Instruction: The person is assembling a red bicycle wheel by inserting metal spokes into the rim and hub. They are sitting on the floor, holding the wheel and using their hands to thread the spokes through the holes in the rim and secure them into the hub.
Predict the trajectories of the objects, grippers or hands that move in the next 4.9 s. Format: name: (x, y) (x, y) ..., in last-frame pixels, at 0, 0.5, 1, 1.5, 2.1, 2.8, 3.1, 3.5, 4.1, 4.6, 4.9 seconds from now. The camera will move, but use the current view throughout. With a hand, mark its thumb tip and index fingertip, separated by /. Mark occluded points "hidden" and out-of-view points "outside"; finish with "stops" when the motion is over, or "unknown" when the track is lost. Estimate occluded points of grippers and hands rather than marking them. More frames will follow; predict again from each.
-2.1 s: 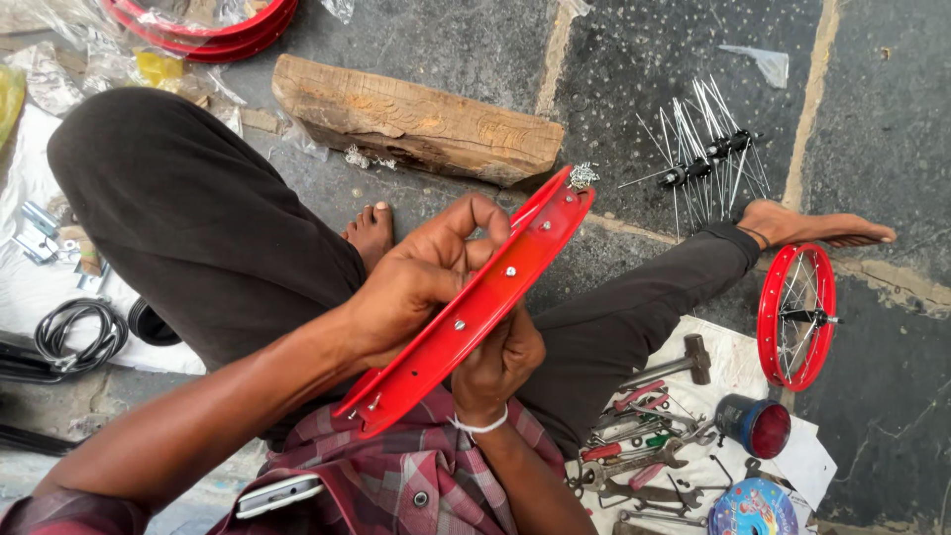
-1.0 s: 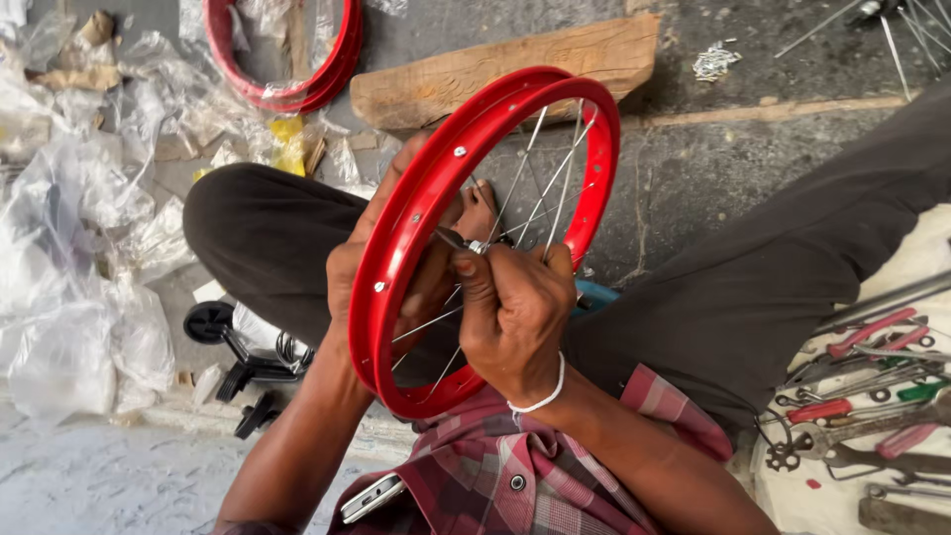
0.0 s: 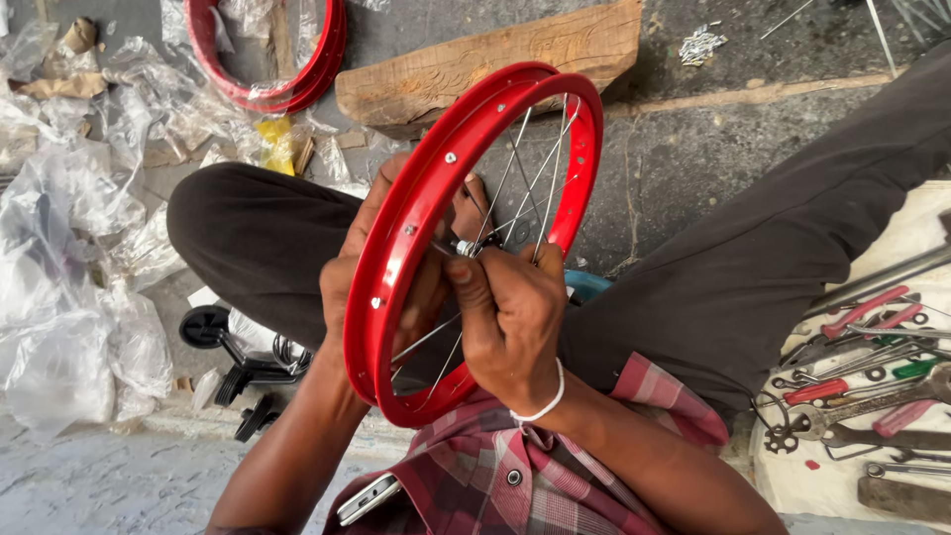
red spoked bicycle wheel: (473, 242) (484, 246) (483, 247) (500, 214) outside outside outside outside (428, 28) stops
left hand: (390, 256)/(418, 168) (438, 244)/(452, 199) (423, 242)/(439, 151) (475, 273)/(472, 217) (488, 51)/outside (476, 17)/outside (497, 31)/outside (491, 39)/outside (490, 49)/outside (496, 37)/outside (493, 46)/outside
right hand: (454, 258)/(476, 298) (486, 256)/(489, 288) (475, 255)/(473, 278) (507, 175)/(526, 220) outside (729, 31)/(732, 21) outside outside outside outside outside

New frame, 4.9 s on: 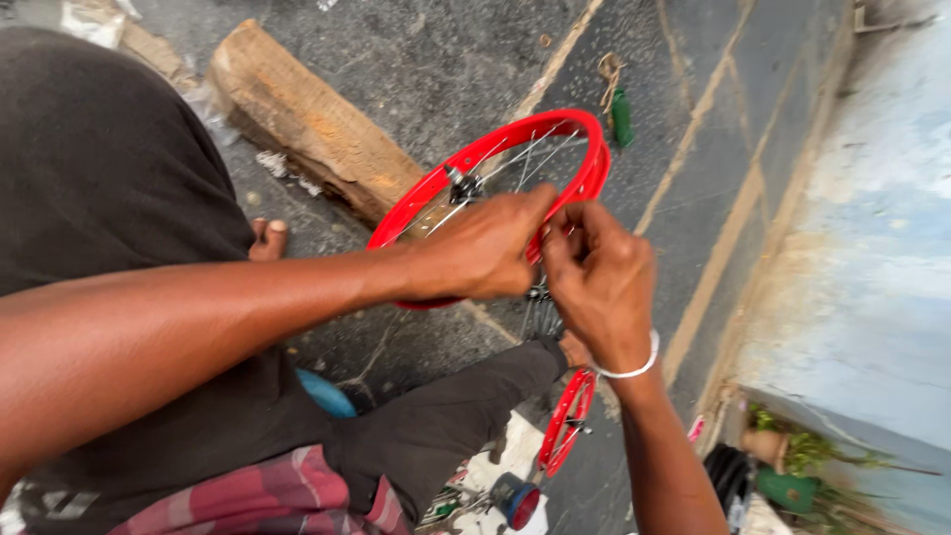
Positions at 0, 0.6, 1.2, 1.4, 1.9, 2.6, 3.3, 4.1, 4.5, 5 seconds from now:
red spoked bicycle wheel: (487, 196) (548, 228) (552, 217) (547, 214) (545, 217) (552, 213) (560, 227) (551, 201) (531, 190) (528, 188)
left hand: (527, 257)/(539, 213) (537, 199)/(544, 170) (534, 188)/(543, 147) (535, 187)/(539, 147) (530, 185)/(539, 146) (540, 179)/(544, 142) (548, 215)/(551, 164) (564, 260)/(572, 190) (566, 260)/(574, 192) (564, 261)/(565, 202)
right hand: (560, 230)/(568, 229) (518, 226)/(515, 202) (522, 203)/(553, 176) (523, 188)/(540, 173) (533, 195)/(538, 172) (525, 197)/(557, 170) (545, 197)/(562, 174) (525, 237)/(557, 213) (493, 222)/(508, 211) (415, 261)/(436, 248)

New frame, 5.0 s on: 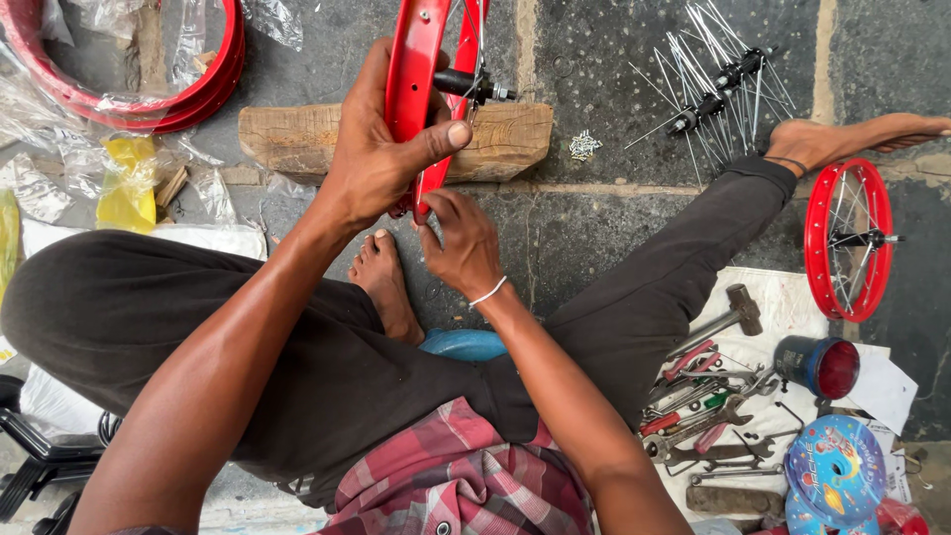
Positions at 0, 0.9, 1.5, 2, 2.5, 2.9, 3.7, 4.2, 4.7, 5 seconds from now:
red spoked bicycle wheel: (435, 82) (439, 83) (446, 63) (434, 66) (434, 91) (458, 59) (423, 81) (424, 95) (452, 105) (426, 184)
small silver spoke nipple: hidden hidden hidden hidden hidden hidden (456, 79) (463, 92) (457, 132) (453, 156)
left hand: (472, 134)/(437, 69) (478, 134)/(447, 66) (474, 130)/(454, 52) (476, 113)/(441, 80) (461, 142)/(454, 77) (454, 140)/(443, 80) (459, 152)/(460, 99) (456, 157)/(463, 112) (467, 68)/(461, 69) (414, 99)/(421, 59)
right hand: (426, 222)/(430, 199) (452, 124)/(469, 119) (490, 122)/(478, 107) (452, 108)/(446, 89) (591, 175)/(603, 161) (593, 163)/(599, 158) (460, 73)/(461, 69) (463, 92)/(465, 86) (482, 134)/(482, 105) (463, 190)/(452, 178)

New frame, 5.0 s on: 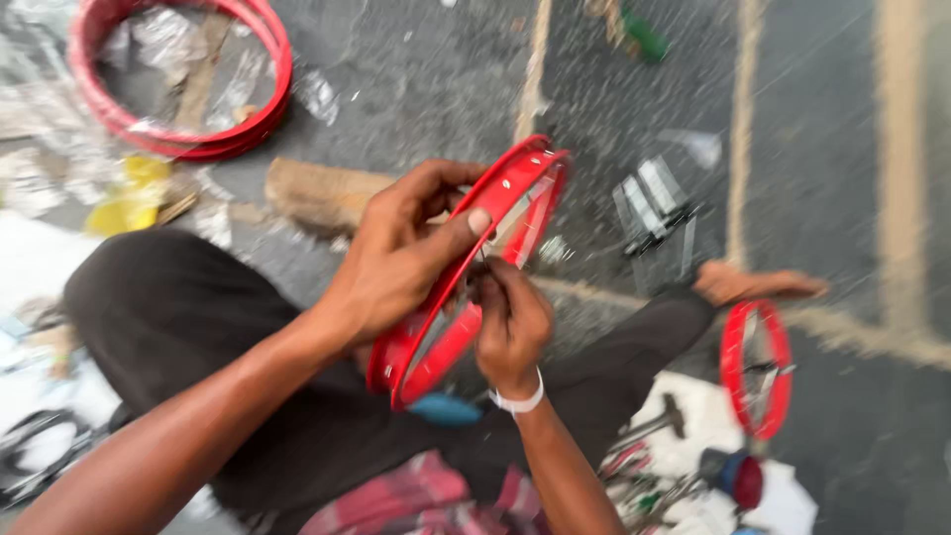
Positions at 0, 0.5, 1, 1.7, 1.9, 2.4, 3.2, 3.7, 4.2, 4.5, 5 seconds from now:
red spoked bicycle wheel: (468, 272) (507, 334) (518, 334) (522, 332) (518, 342) (521, 340) (527, 340) (515, 338) (519, 341) (520, 345) (524, 350)
small silver spoke nipple: (494, 250) (484, 286) (494, 285) (485, 287) (468, 304) (476, 306) (483, 312) (465, 316) (483, 314) (484, 316) (493, 316)
left hand: (485, 212)/(490, 175) (491, 295)/(504, 241) (488, 280)/(515, 244) (497, 292)/(499, 248) (484, 316)/(502, 248) (484, 315)/(514, 267) (509, 286)/(514, 261) (481, 319)/(502, 283) (489, 312)/(512, 269) (494, 317)/(513, 284) (503, 301)/(526, 264)
right hand: (493, 276)/(484, 263) (515, 331)/(513, 317) (518, 341)/(514, 323) (513, 348)/(512, 324) (506, 356)/(505, 337) (511, 352)/(509, 341) (508, 357)/(510, 336) (498, 360)/(499, 341) (504, 353)/(503, 342) (507, 355)/(504, 344) (507, 354)/(503, 350)

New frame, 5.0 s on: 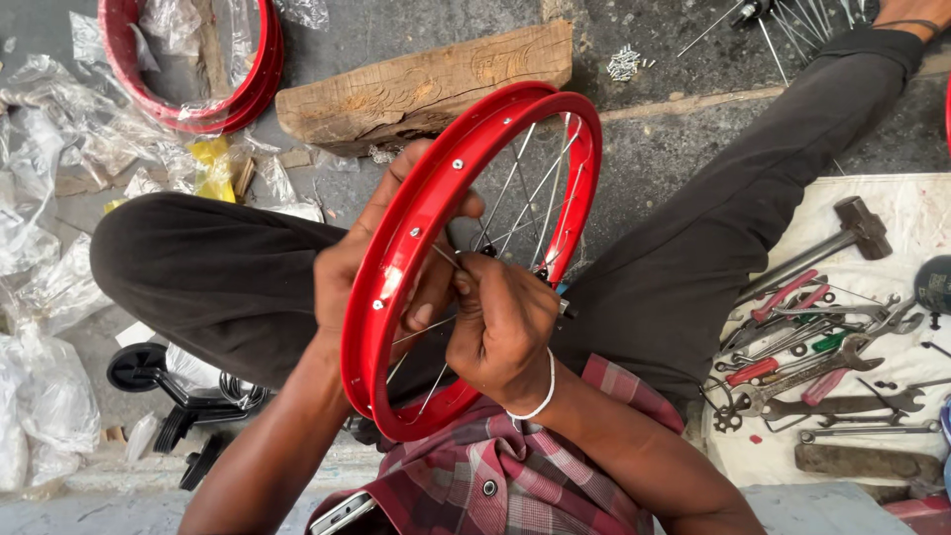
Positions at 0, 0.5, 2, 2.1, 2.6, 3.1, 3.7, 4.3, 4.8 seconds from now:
red spoked bicycle wheel: (471, 260) (433, 217) (449, 238) (449, 235) (450, 216) (433, 229) (439, 222) (416, 227) (443, 229)
left hand: (385, 215)/(436, 148) (373, 155)/(403, 112) (292, 204)/(333, 213) (290, 209)/(323, 210) (294, 202)/(343, 205) (269, 207)/(309, 209) (279, 210)/(311, 207) (304, 219)/(345, 162) (317, 219)/(370, 158)
right hand: (465, 268)/(459, 264) (405, 316)/(400, 276) (557, 310)/(547, 306) (555, 309)/(548, 312) (557, 293)/(551, 292) (575, 231)/(574, 218) (587, 183)/(586, 167) (512, 213)/(515, 176) (492, 225)/(479, 206)

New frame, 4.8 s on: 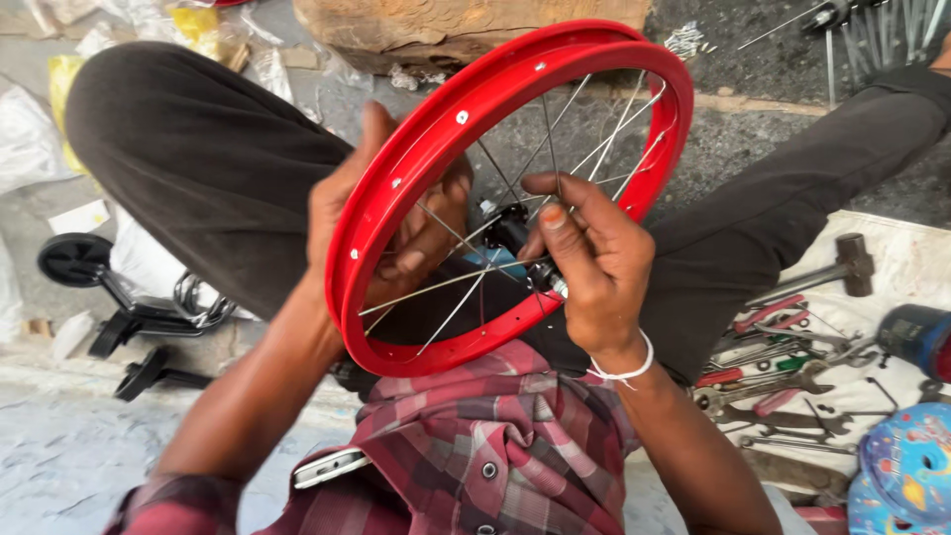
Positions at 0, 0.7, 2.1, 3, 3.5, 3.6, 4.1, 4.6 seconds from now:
red spoked bicycle wheel: (505, 201) (514, 181) (512, 182) outside outside outside outside (460, 14)
small silver spoke nipple: hidden hidden hidden hidden hidden (691, 77) (647, 58) (513, 3)
left hand: (381, 159)/(449, 97) (365, 200)/(461, 122) (376, 172)/(447, 105) (479, 111)/outside (505, 64)/outside (502, 65)/outside (548, 80)/(508, 11) (555, 90)/(518, 27)
right hand: (552, 207)/(537, 181) (556, 195)/(541, 178) (561, 189)/(546, 172) outside (699, 90)/(717, 75) (693, 89)/(708, 71) (744, 12)/(733, 10) outside

